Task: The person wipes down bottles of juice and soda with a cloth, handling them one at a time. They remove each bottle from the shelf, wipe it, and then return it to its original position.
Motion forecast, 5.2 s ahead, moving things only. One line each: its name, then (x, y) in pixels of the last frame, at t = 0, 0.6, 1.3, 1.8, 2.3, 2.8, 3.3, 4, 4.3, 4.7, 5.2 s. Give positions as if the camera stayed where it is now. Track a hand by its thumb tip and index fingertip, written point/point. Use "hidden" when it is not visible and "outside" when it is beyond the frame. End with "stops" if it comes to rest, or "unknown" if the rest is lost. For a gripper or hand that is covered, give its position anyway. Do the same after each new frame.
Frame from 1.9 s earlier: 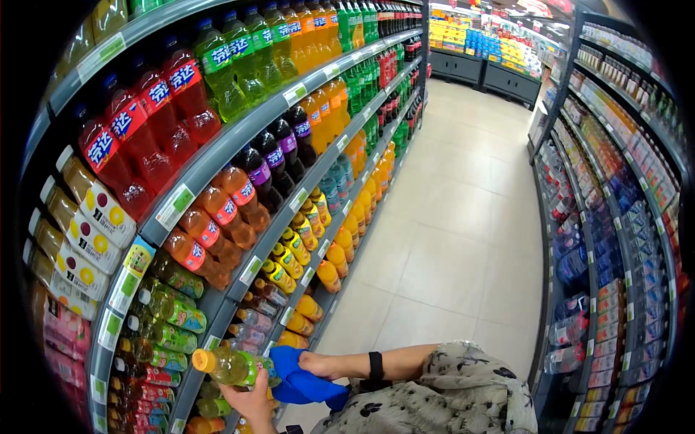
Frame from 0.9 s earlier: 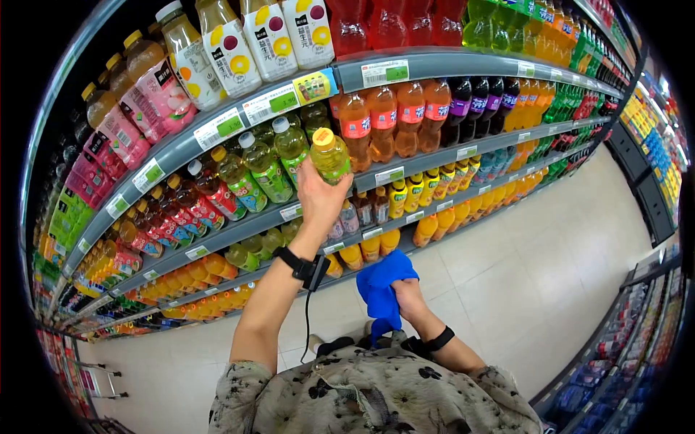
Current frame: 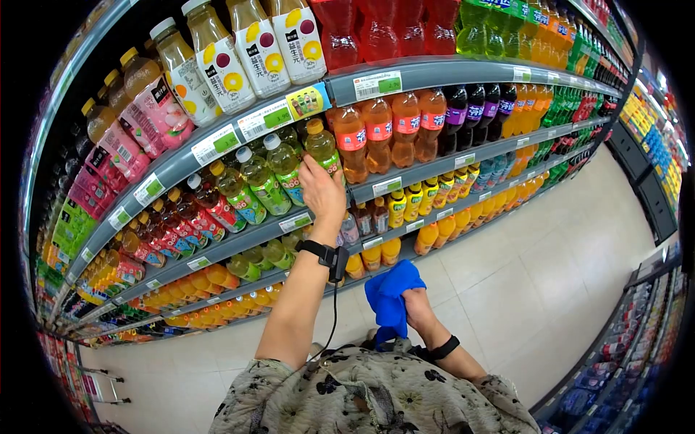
blue cloth: (391, 296) (402, 300) (435, 266) (397, 279) (392, 280) (386, 288) (358, 294) (361, 309) (370, 307) (369, 291) (396, 277)
orange-pink Fanta bottle with blue cap: (350, 142) (352, 135) (376, 263) (361, 301) (358, 274) (355, 314) (320, 265) (306, 258) (346, 265) (329, 289) (342, 236)
left hand: (337, 168)/(304, 150) (366, 137)/(332, 116) (391, 268)/(376, 234) (370, 308)/(368, 274) (382, 300)/(344, 244) (376, 324)/(342, 244) (325, 274)/(296, 225) (321, 271)/(278, 220) (369, 290)/(335, 243) (365, 294)/(348, 267) (373, 255)/(360, 236)
right hand: (394, 285)/(390, 277) (406, 287)/(404, 279) (416, 269)/(424, 248) (399, 271)/(391, 260) (359, 297)/(364, 266) (372, 281)/(368, 253) (343, 294)/(348, 263) (355, 274)/(338, 266) (370, 272)/(350, 273) (360, 272)/(347, 262) (398, 260)/(391, 262)

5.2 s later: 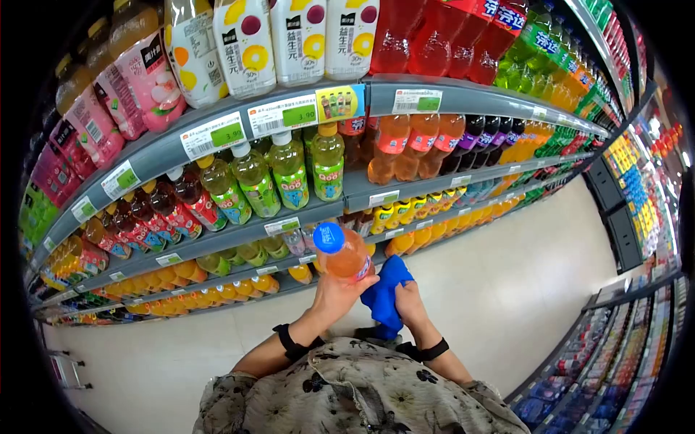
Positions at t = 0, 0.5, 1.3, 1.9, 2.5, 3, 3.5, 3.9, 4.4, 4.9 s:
blue cloth: (387, 294) (437, 255) (444, 239) (443, 250) (444, 255) (443, 255) (452, 241) (498, 188) (475, 213) (462, 231)
orange-pink Fanta bottle with blue cap: (344, 255) (395, 159) (388, 147) (392, 141) (411, 139) stops
orange-pink Fanta bottle with blue cap: (389, 146) (389, 146) (389, 146) (389, 146) (389, 146) (387, 149) (407, 177) (436, 218) (443, 248) (461, 262)
left hand: (376, 278)/(363, 256) (390, 182)/(364, 169) (374, 171)/(342, 160) (370, 167)/(346, 150) (409, 168)/(378, 154) (402, 164)/(375, 158) (414, 177)/(396, 163) (437, 229)/(419, 205) (433, 255)/(429, 229) (455, 290)/(456, 254)
right hand: (390, 278)/(382, 278) (436, 242)/(432, 245) (444, 228)/(443, 235) (443, 237)/(439, 242) (443, 242)/(440, 247) (444, 243)/(440, 246) (454, 231)/(447, 227) (486, 199)/(483, 176) (478, 203)/(465, 189) (470, 238)/(452, 219)

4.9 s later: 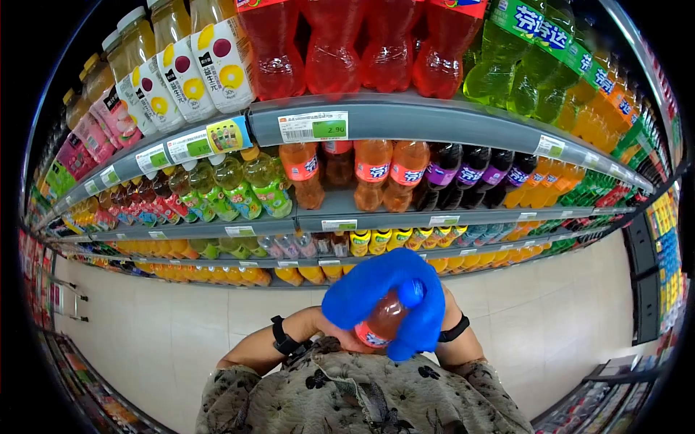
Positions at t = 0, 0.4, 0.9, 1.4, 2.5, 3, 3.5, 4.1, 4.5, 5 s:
blue cloth: (386, 288) (394, 249) (382, 275) (376, 296) (382, 300) stops
orange-pink Fanta bottle with blue cap: (382, 320) (373, 227) (349, 238) (346, 248) (339, 173) (334, 168) (336, 168) (333, 171) stops
left hand: (363, 348)/(390, 307) (377, 279)/(361, 243) (365, 271)/(341, 230) (372, 272)/(343, 231) (352, 194)/(322, 167) (346, 187)/(314, 165) (348, 192)/(320, 174) (347, 202)/(322, 191) (327, 198)/(299, 192) (310, 194)/(288, 187)
right hand: (391, 298)/(380, 270) (358, 256)/(375, 227) (362, 266)/(371, 239) (373, 258)/(352, 244) (379, 290)/(375, 284) stops

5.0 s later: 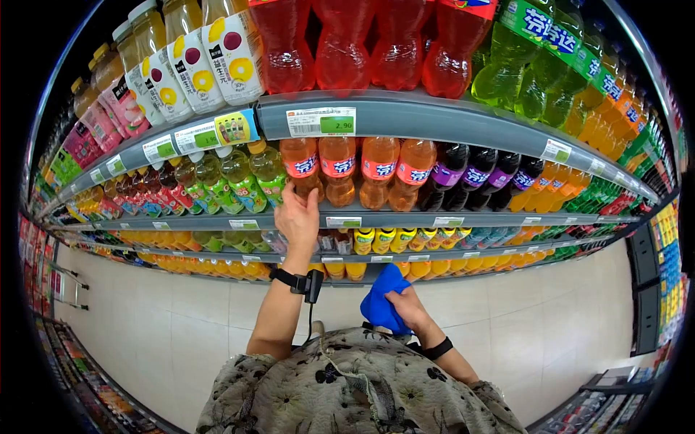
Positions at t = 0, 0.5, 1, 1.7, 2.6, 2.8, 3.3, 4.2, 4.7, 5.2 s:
blue cloth: (384, 298) (383, 299) (388, 302) (397, 303) (432, 271) (435, 272) (437, 272) (431, 250) (379, 290) (393, 290)
orange-pink Fanta bottle with blue cap: (378, 171) (378, 171) (378, 171) (374, 188) (381, 283) (384, 289) (402, 313) (402, 254) (361, 221) (369, 250)
left hand: (316, 190)/(294, 182) (317, 188)/(292, 182) (365, 203)/(339, 186) (387, 200)/(362, 185) (383, 301)/(377, 263) (382, 306)/(377, 267) (381, 344)/(399, 314) (398, 291)/(383, 249) (382, 264)/(355, 220) (385, 278)/(376, 240)
right hand: (383, 289)/(378, 282) (383, 290)/(378, 282) (388, 294)/(384, 285) (398, 294)/(394, 288) (419, 273)/(421, 257) (430, 268)/(428, 259) (465, 279)/(432, 250) (406, 249)/(416, 229) (372, 278)/(374, 253) (387, 273)/(383, 258)

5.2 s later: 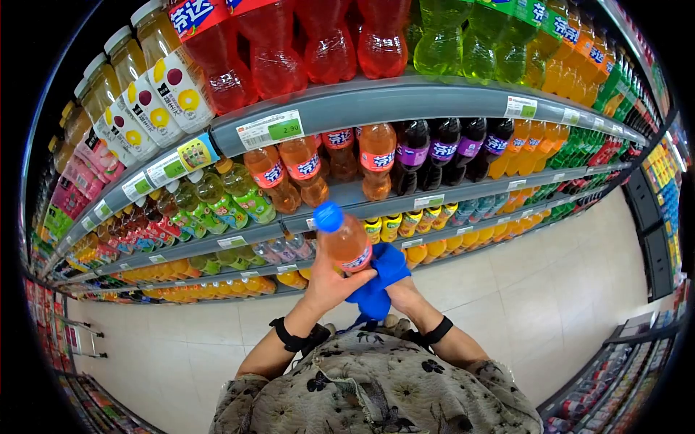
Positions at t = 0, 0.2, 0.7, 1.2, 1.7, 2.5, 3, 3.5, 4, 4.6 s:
blue cloth: (380, 279) (386, 272) (382, 281) (387, 283) (388, 284) (393, 288) (397, 288) (417, 275) (457, 259) (429, 284)
orange-pink Fanta bottle with blue cap: (345, 243) (338, 238) (341, 191) (347, 171) (342, 161) stops
orange-pink Fanta bottle with blue cap: (377, 161) (377, 161) (377, 161) (377, 161) (377, 161) (377, 161) (384, 160) (405, 202) (393, 265) (398, 275)
left hand: (368, 268)/(351, 233) (371, 261)/(354, 236) (362, 204)/(332, 179) (358, 185)/(326, 163) (356, 181)/(319, 159) (395, 200)/(361, 173) (394, 184)/(363, 171) (403, 215)/(386, 186) (379, 283)/(368, 249) (394, 306)/(389, 262)
right hand: (370, 263)/(366, 249) (374, 259)/(376, 244) (377, 266)/(378, 257) (382, 270)/(382, 259) (384, 270)/(384, 261) (390, 275)/(389, 261) (395, 276)/(395, 266) (419, 267)/(421, 253) (447, 252)/(444, 228) (402, 262)/(396, 244)

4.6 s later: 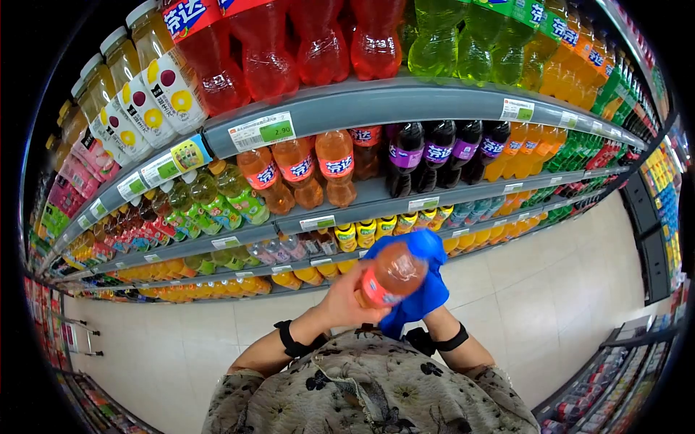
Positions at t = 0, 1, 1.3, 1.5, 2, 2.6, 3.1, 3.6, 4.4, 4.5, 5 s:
blue cloth: (421, 288) (404, 261) (370, 283) (368, 310) (392, 280) (396, 285) (396, 285) (399, 286) (401, 288) (401, 288) (405, 292)
orange-pink Fanta bottle with blue cap: (390, 279) (378, 240) (351, 228) (378, 256) (371, 230) (372, 175) (376, 166) (369, 157) stops
left hand: (385, 309)/(381, 265) (379, 288)/(380, 257) (374, 269)/(343, 226) (387, 284)/(359, 228) (396, 261)/(375, 229) (393, 190)/(361, 165) (389, 186)/(355, 163) (382, 178)/(350, 158) (378, 210)/(382, 184) (374, 211)/(382, 186) (367, 214)/(379, 184)
right hand: (394, 266)/(388, 247) (383, 250)/(388, 224) (367, 268)/(359, 249) (373, 268)/(361, 250) (393, 261)/(393, 249) (393, 275)/(395, 260) (394, 273)/(394, 264) (397, 273)/(396, 264) (401, 275)/(400, 267) (401, 275)/(400, 267) (406, 278)/(406, 269)

